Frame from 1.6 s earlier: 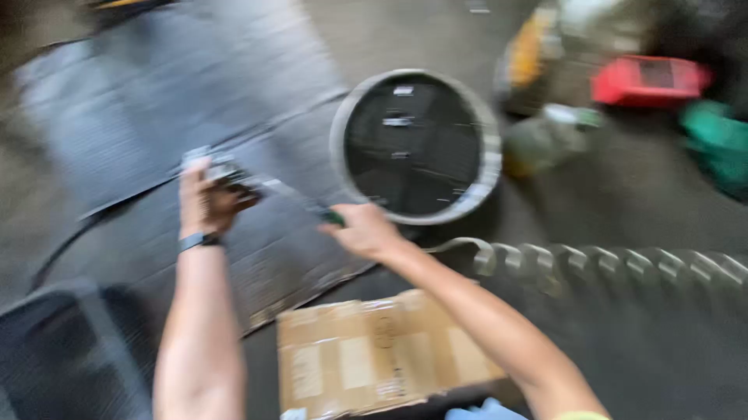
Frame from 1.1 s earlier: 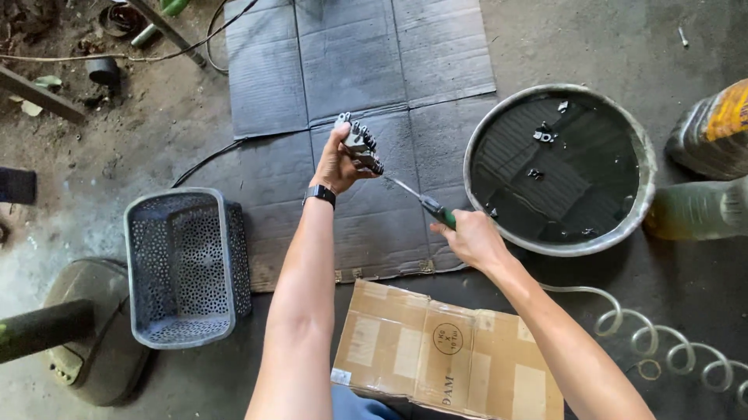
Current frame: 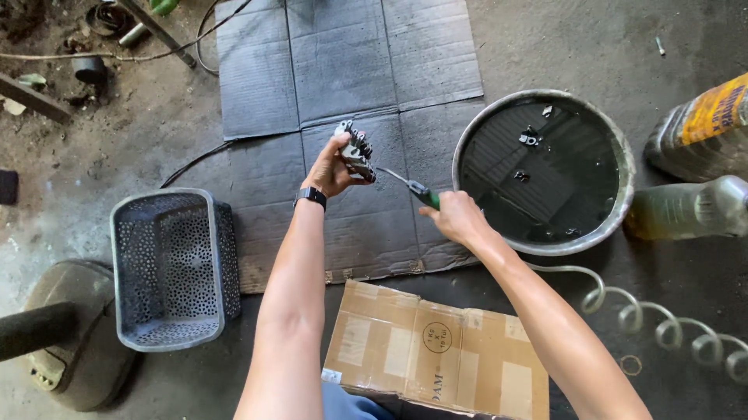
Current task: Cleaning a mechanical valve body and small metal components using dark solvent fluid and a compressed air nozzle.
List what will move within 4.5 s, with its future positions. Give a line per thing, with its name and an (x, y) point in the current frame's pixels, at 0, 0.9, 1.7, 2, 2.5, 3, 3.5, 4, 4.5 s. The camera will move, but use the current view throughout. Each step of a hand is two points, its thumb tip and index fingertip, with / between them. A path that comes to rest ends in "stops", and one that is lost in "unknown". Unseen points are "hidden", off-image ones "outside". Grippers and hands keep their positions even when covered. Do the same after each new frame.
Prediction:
green air blow gun: (421, 192) (432, 206) (475, 186) (487, 206) (482, 263) (455, 273) (482, 279) stops
small stack of silver and dark metal parts: (355, 152) (366, 146) (395, 144) (358, 128) (122, 237) (172, 261) stops
left hand: (345, 135)/(363, 135) (348, 125)/(357, 134) (387, 131)/(402, 150) (354, 108)/(361, 107) (125, 231)/(74, 226) (339, 104)/(310, 67) (470, 136)/(461, 100) (444, 148)/(436, 125) (440, 141)/(430, 125)
right hand: (422, 210)/(431, 210) (427, 226)/(448, 229) (469, 211)/(483, 219) (481, 236)/(480, 218) (484, 288)/(475, 260) (467, 291)/(466, 268) (476, 277)/(463, 248) (474, 256)/(469, 244) (507, 165)/(509, 143)

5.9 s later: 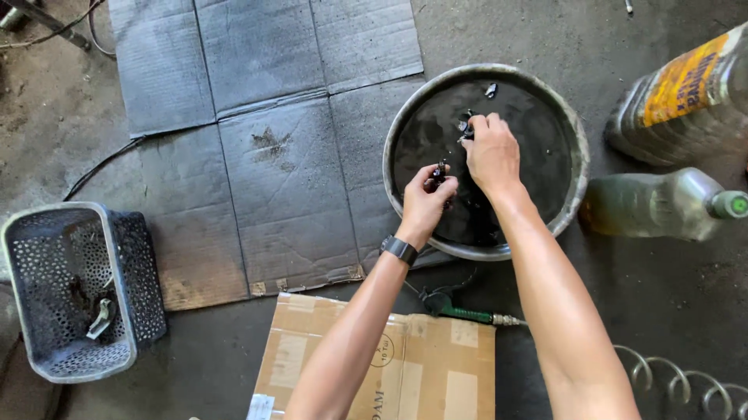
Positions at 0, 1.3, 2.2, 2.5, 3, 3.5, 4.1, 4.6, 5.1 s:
bunch of oily black curved metal parts: (437, 180) (431, 186) (441, 187) (450, 182) (434, 180) (439, 191) (431, 150) (427, 158) (422, 168)
left hand: (454, 181)/(450, 171) (448, 184)/(444, 175) (455, 184)/(455, 175) (450, 182)/(454, 176) (446, 176)/(438, 166) (455, 189)/(449, 181) (444, 150)/(441, 138) (439, 152)/(437, 142) (438, 170)/(431, 157)
right hand: (464, 142)/(471, 125) (493, 140)/(507, 127) (504, 177)/(503, 172) (483, 185)/(486, 179) (513, 221)/(516, 210) (524, 218)/(525, 202) (440, 214)/(436, 201) (438, 221)/(427, 209) (484, 180)/(492, 176)

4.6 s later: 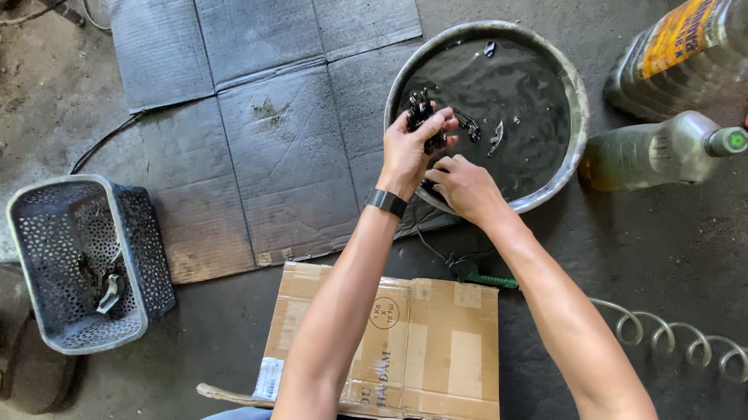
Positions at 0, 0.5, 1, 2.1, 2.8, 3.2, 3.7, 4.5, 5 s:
bunch of oily black curved metal parts: (425, 120) (421, 132) (462, 145) (449, 105) (431, 122) (425, 129) (440, 132) (453, 127) (459, 124)
left hand: (437, 113)/(435, 103) (437, 132)/(430, 120) (476, 158)/(475, 146) (462, 105)/(460, 94) (444, 120)/(443, 110) (434, 131)/(436, 123) (450, 142)/(451, 125) (434, 106)/(457, 114) (441, 99)/(464, 107)
right hand: (438, 187)/(427, 175) (484, 141)/(491, 137) (485, 131)/(492, 129) (420, 157)/(425, 155) (495, 120)/(500, 116) (490, 99)/(497, 96) (464, 106)/(477, 98) (443, 150)/(470, 118) (443, 145)/(480, 107)

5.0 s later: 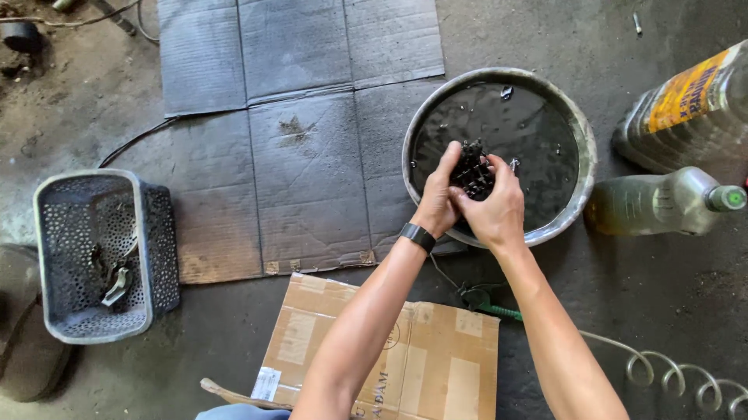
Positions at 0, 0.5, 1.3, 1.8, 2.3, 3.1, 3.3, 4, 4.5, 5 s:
bunch of oily black curved metal parts: (472, 171) (459, 172) (451, 165) (449, 164) (458, 166) (460, 164) (459, 165) (475, 156) (479, 146) (469, 151)
left hand: (457, 147)/(477, 156) (438, 147)/(468, 148) (432, 138)/(457, 139) (429, 139)/(451, 141) (440, 141)/(462, 143) (442, 139)/(464, 140) (440, 138)/(464, 140) (448, 128)/(478, 136) (451, 118)/(487, 126) (441, 122)/(484, 126)
right hand: (456, 189)/(493, 158) (559, 154)/(557, 130) (510, 152)/(517, 142) (540, 180)/(551, 164) (557, 166)/(565, 147) (529, 161)/(533, 126) (522, 151)/(528, 137) (462, 175)/(498, 139) (478, 174)/(514, 129) (519, 196)/(536, 175)

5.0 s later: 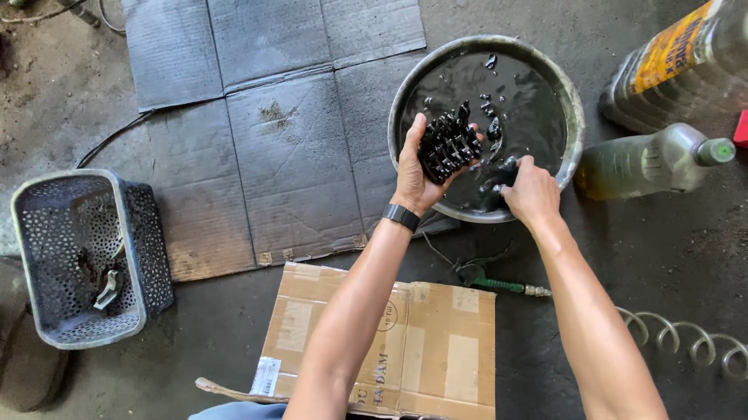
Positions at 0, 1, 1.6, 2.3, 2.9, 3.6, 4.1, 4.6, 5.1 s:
bunch of oily black curved metal parts: (448, 145) (441, 142) (446, 144) (447, 144) (454, 149) (471, 147) (475, 146) (485, 137) (481, 132)
curved silver metal piece: hidden (487, 102) (482, 117) (481, 116) (484, 117) (484, 111) (484, 108) (486, 115) (489, 121)
left hand: (416, 116)/(462, 117) (407, 116)/(452, 115) (410, 117)/(456, 116) (413, 116)/(457, 115) (418, 121)/(465, 121) (437, 125)/(472, 125) (409, 121)/(484, 126) (484, 143)/(481, 124) (470, 123)/(465, 113)
right hand: (503, 186)/(520, 163) (500, 116)/(516, 113) (505, 178)/(527, 155) (561, 142)/(552, 145) (525, 146)/(531, 127) (503, 134)/(507, 123) (449, 179)/(501, 118) (491, 159)/(492, 131) (492, 152)/(516, 109)

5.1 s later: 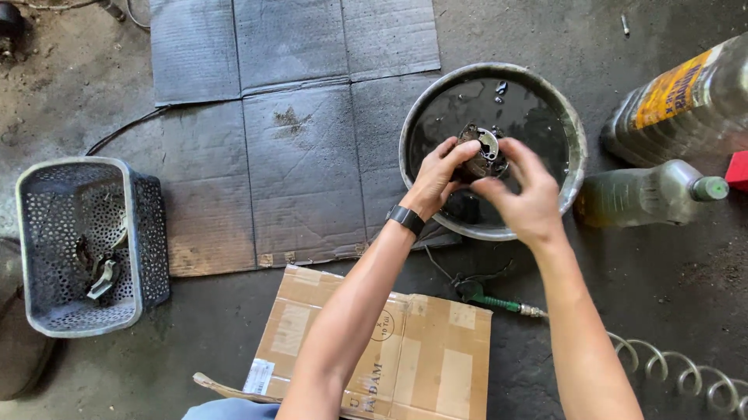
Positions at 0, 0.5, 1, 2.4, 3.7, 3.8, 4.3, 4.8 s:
green air blow gun: (472, 293) (472, 293) (472, 293) (493, 274) (384, 171) (384, 165) (382, 167) (368, 169)
bunch of oily black curved metal parts: (479, 155) (477, 150) (515, 92) (468, 56) (332, 120) (332, 121) (340, 126) (341, 130)
left hand: (469, 146)/(463, 137) (482, 151)/(462, 132) (523, 139)/(503, 49) (480, 95)/(446, 14) (350, 146)/(314, 94) (350, 146)/(314, 95) (358, 154)/(326, 98) (361, 159)/(330, 102)
right hand: (490, 172)/(512, 136) (469, 173)/(479, 152) (487, 198)/(502, 162) (495, 291)/(506, 283) (393, 187)/(402, 204) (392, 187)/(399, 205) (385, 182)/(392, 200) (378, 179)/(387, 200)

